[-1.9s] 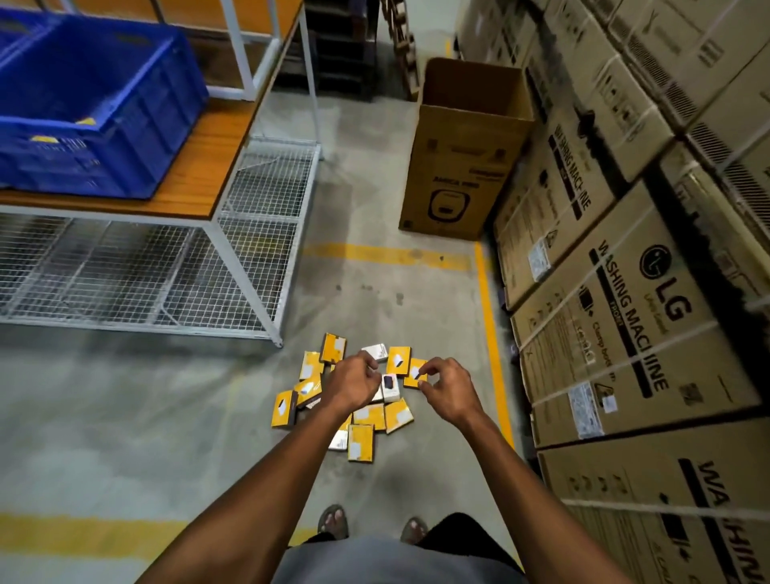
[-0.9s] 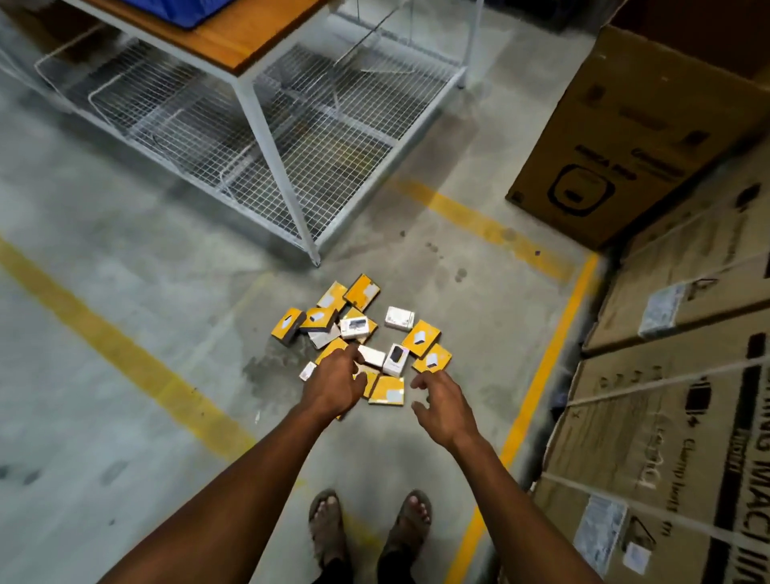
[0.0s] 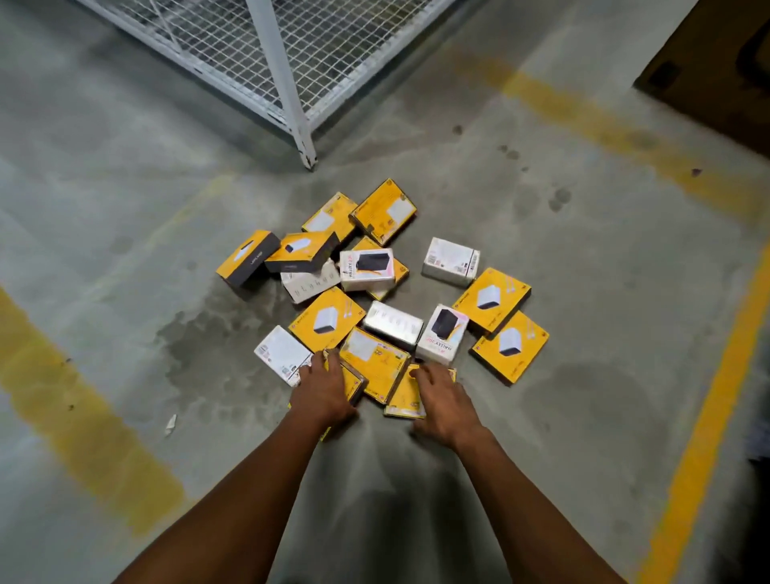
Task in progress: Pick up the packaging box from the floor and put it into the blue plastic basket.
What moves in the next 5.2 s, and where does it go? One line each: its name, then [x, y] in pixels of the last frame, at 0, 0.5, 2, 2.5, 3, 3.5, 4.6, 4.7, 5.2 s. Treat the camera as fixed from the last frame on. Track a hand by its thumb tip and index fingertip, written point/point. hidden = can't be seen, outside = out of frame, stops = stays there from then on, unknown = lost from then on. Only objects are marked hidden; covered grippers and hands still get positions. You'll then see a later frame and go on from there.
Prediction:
left hand: [362, 414]/[331, 347] [368, 384]/[328, 338] unknown
right hand: [412, 426]/[414, 373] [406, 428]/[427, 364] unknown

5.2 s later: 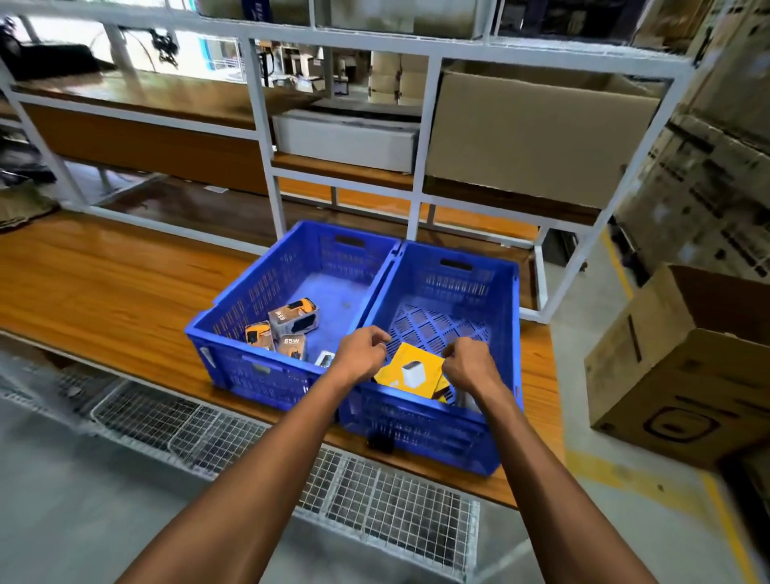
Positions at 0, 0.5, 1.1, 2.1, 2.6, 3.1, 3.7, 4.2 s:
left hand: [378, 345]/[388, 340] [375, 408]/[389, 407] [436, 582]/outside outside outside outside outside outside
right hand: [455, 366]/[449, 364] [458, 441]/[444, 431] outside outside outside outside outside outside

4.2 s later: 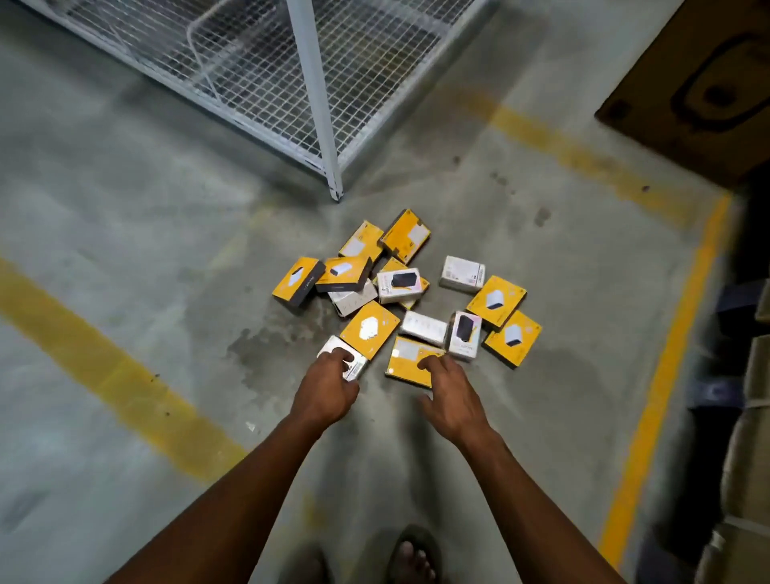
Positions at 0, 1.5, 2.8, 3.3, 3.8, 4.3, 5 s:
yellow charger box: [413, 361] [395, 327] hidden hidden hidden hidden outside
white charger box: [342, 358] [267, 312] hidden hidden hidden hidden hidden
left hand: [353, 385]/[350, 363] [265, 289]/[265, 288] unknown
right hand: [425, 396]/[420, 365] [402, 322]/[385, 317] unknown

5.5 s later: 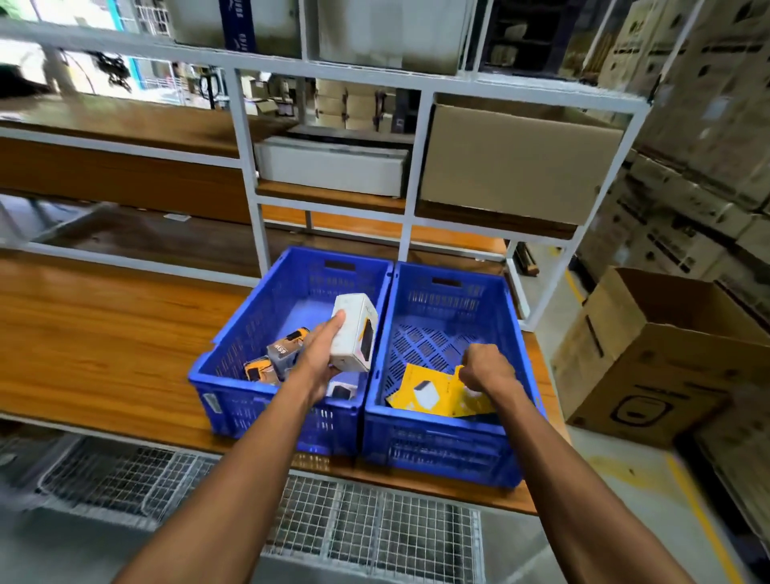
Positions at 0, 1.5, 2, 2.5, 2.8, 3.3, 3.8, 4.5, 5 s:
yellow charger box: [474, 393] [477, 374] stops
white charger box: [354, 332] [347, 371] [347, 371] hidden hidden hidden hidden hidden hidden
left hand: [344, 317]/[352, 323] [531, 523]/[538, 534] outside outside outside outside outside outside outside
right hand: [470, 371]/[470, 372] [586, 526]/[579, 516] outside outside outside outside outside outside outside

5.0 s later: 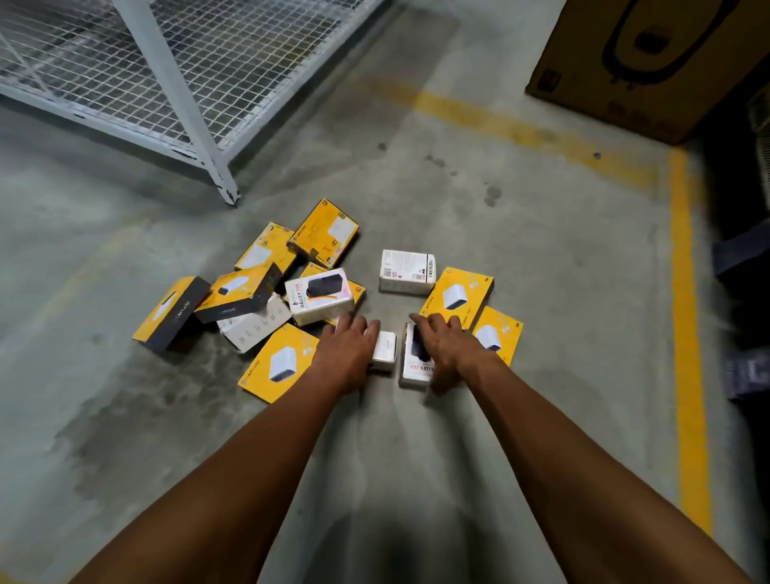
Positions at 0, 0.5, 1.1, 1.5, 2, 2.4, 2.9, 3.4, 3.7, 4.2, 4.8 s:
white charger box: [377, 349] [385, 349] [360, 346] [354, 339] [320, 295] hidden hidden hidden hidden hidden hidden
white charger box: [419, 354] [426, 372] [395, 359] [399, 346] [407, 290] hidden hidden hidden hidden hidden hidden
left hand: [360, 373]/[372, 324] [397, 346]/[365, 332] [376, 346]/[346, 328] [375, 331]/[337, 313] [277, 288]/[302, 289] unknown
right hand: [434, 396]/[419, 313] [431, 352]/[445, 358] [386, 360]/[405, 353] [381, 342]/[435, 296] [435, 300]/[404, 300] unknown

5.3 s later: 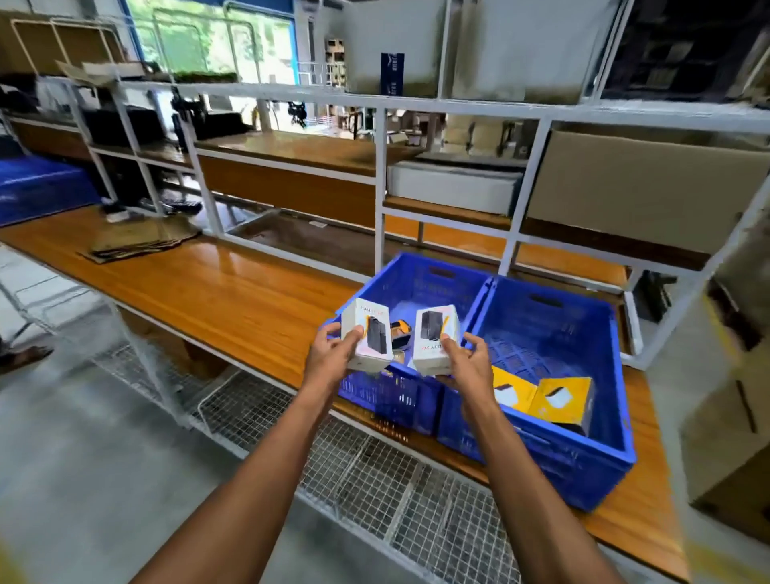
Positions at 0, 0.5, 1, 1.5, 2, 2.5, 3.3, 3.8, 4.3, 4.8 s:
white charger box: [367, 335] [367, 309] [354, 330] [351, 329] [351, 329] hidden hidden hidden hidden hidden
white charger box: [436, 338] [401, 328] [383, 342] [383, 336] [383, 336] hidden hidden hidden hidden hidden
left hand: [360, 329]/[348, 327] [371, 296]/[348, 285] [360, 301]/[355, 307] [402, 348]/[400, 355] outside outside unknown
right hand: [445, 337]/[461, 336] [397, 314]/[422, 313] [393, 324]/[400, 333] [428, 358]/[426, 357] outside outside unknown

